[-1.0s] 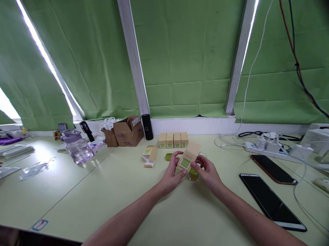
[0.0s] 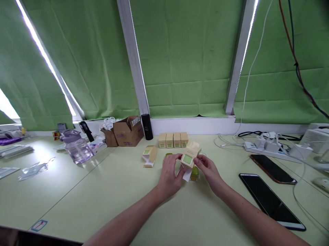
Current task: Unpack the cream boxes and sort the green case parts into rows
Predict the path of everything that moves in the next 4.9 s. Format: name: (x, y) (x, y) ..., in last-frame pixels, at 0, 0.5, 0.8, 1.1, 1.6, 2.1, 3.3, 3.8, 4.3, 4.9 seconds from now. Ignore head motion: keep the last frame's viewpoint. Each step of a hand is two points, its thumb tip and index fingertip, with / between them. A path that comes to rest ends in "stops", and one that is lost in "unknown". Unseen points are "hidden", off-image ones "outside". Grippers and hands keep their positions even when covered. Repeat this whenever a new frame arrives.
cream box with green label: (190, 157) (189, 157) (190, 158) (190, 159) (192, 162) (193, 162) (187, 162) (157, 140) (158, 154) (160, 153)
left hand: (185, 167)/(184, 157) (184, 168)/(183, 156) (183, 168)/(183, 156) (190, 172)/(183, 156) (185, 168)/(182, 154) (186, 169)/(185, 155) (174, 164)/(181, 166) (151, 143)/(150, 147) (155, 150)/(153, 155) (160, 155)/(157, 147)
right hand: (195, 158)/(192, 158) (194, 158)/(192, 158) (193, 159)/(189, 159) (193, 160)/(188, 162) (194, 158)/(191, 159) (193, 159)/(192, 159) (198, 158)/(199, 164) (198, 159)/(196, 163) stops

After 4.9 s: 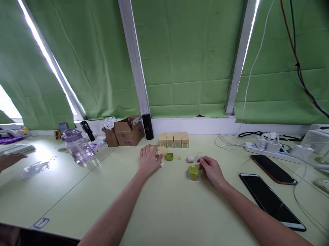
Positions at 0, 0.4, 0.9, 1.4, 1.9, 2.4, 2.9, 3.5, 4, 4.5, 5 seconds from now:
green case lid: (193, 169) (193, 169) (193, 169) (193, 169) (191, 164) (190, 160) (191, 159) (188, 159) (190, 162) (188, 161) (177, 153)
clear plastic case body: (194, 177) (194, 177) (194, 177) (194, 177) (193, 171) (193, 163) (195, 162) (193, 159) (195, 163) (195, 163) (202, 154)
small cream pull loop: hidden hidden hidden hidden (190, 161) (186, 157) (186, 157) (183, 158) (184, 161) (183, 160) (172, 151)
left hand: (161, 154)/(158, 147) (159, 157)/(158, 149) (160, 155)/(158, 147) (191, 180)/(195, 162) (191, 171)/(192, 162) (185, 157)/(188, 157) (185, 156)/(188, 156) (186, 160)/(185, 157) (185, 160)/(185, 160) (183, 159)/(184, 160) (174, 150)/(172, 152)
right hand: (199, 158)/(197, 162) (199, 158)/(197, 162) (199, 158)/(198, 162) (200, 162)/(198, 164) (198, 158)/(197, 163) (197, 158)/(192, 162) (198, 156)/(193, 160) (192, 163)/(196, 152) (189, 169)/(191, 156) (193, 168)/(192, 153) (203, 158)/(204, 144)

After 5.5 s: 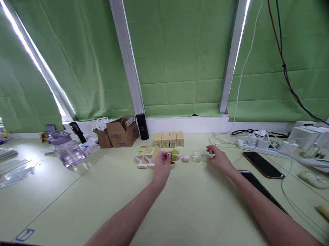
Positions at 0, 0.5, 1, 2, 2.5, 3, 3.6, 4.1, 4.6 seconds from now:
green case lid: (175, 155) (176, 156) (176, 156) (177, 159) (181, 164) (183, 161) (186, 159) (185, 159) (184, 161)
pale pink sponge: (178, 156) (180, 158) (180, 157) (181, 159) (185, 164) (188, 161) (192, 159) (190, 160) (187, 162)
small cream pull loop: (170, 154) hidden hidden hidden hidden (179, 162) (181, 159) (181, 158) hidden
left hand: (172, 152)/(170, 155) (173, 152)/(171, 155) (173, 152)/(172, 155) (177, 159)/(174, 161) (180, 165)/(178, 165) (179, 158)/(176, 161) (174, 157)/(172, 157) (180, 159)/(178, 154) (186, 162)/(185, 157)
right hand: (212, 160)/(206, 149) (201, 159)/(200, 148) (202, 157)/(198, 150) (193, 163)/(187, 157) (190, 167)/(182, 163) (191, 165)/(186, 157) (190, 159)/(188, 159) (187, 162)/(190, 156) (189, 166)/(185, 158)

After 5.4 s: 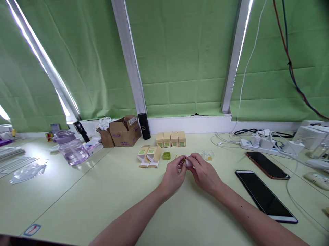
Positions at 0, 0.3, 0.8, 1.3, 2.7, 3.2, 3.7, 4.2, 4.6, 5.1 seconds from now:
green case lid: (185, 161) (185, 162) (185, 162) (185, 161) (174, 153) (174, 153) (172, 152) stops
pale pink sponge: (189, 163) (188, 163) (190, 162) (191, 161) (199, 152) (198, 155) (185, 151) (180, 154) stops
left hand: (186, 163)/(190, 158) (185, 163)/(190, 158) (186, 164)/(189, 158) (191, 167)/(189, 157) (178, 156)/(172, 148) (178, 156)/(172, 148) (176, 154)/(169, 147) stops
right hand: (191, 166)/(186, 160) (191, 165)/(185, 159) (191, 165)/(187, 158) (190, 163)/(188, 159) (201, 151)/(199, 150) (194, 157)/(195, 150) (188, 155)/(184, 149) (184, 157)/(179, 154) (189, 160)/(185, 152) (191, 157)/(188, 155)

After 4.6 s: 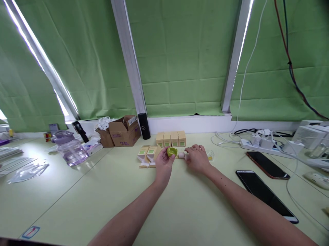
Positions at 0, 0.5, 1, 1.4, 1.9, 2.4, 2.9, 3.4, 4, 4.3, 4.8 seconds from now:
green case lid: (172, 152) (172, 151) (173, 152) (173, 153) (177, 155) (187, 160) (188, 160) (192, 162) (191, 162) (190, 161) (188, 160)
left hand: (176, 154)/(169, 147) (176, 154)/(169, 147) (176, 155)/(170, 148) (177, 155)/(171, 148) (182, 159)/(175, 151) (193, 168)/(182, 160) (192, 166)/(182, 159) (187, 162)/(185, 159) (186, 165)/(187, 160) (185, 163)/(186, 160) (185, 162)/(185, 161)
right hand: (190, 160)/(185, 152) (192, 157)/(188, 155) (184, 158)/(183, 154) (187, 158)/(183, 151) (186, 167)/(185, 164) (191, 168)/(190, 156) (191, 166)/(191, 156) (190, 167)/(192, 156) (189, 168)/(188, 157) stops

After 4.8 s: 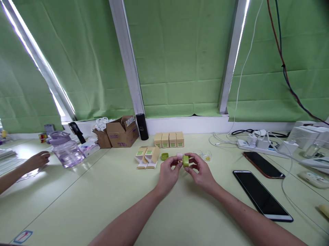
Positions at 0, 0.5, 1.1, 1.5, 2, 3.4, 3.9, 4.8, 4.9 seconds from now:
left hand: (182, 162)/(183, 161) (182, 164)/(183, 164) (185, 165)/(182, 157) (183, 167)/(182, 154) (183, 167)/(184, 157) (185, 168)/(187, 159) (184, 168)/(186, 158) (179, 164)/(181, 156) (178, 163)/(179, 155)
right hand: (186, 167)/(184, 156) (186, 169)/(183, 157) (188, 163)/(184, 154) (189, 165)/(186, 154) (191, 167)/(185, 157) (192, 164)/(188, 167) stops

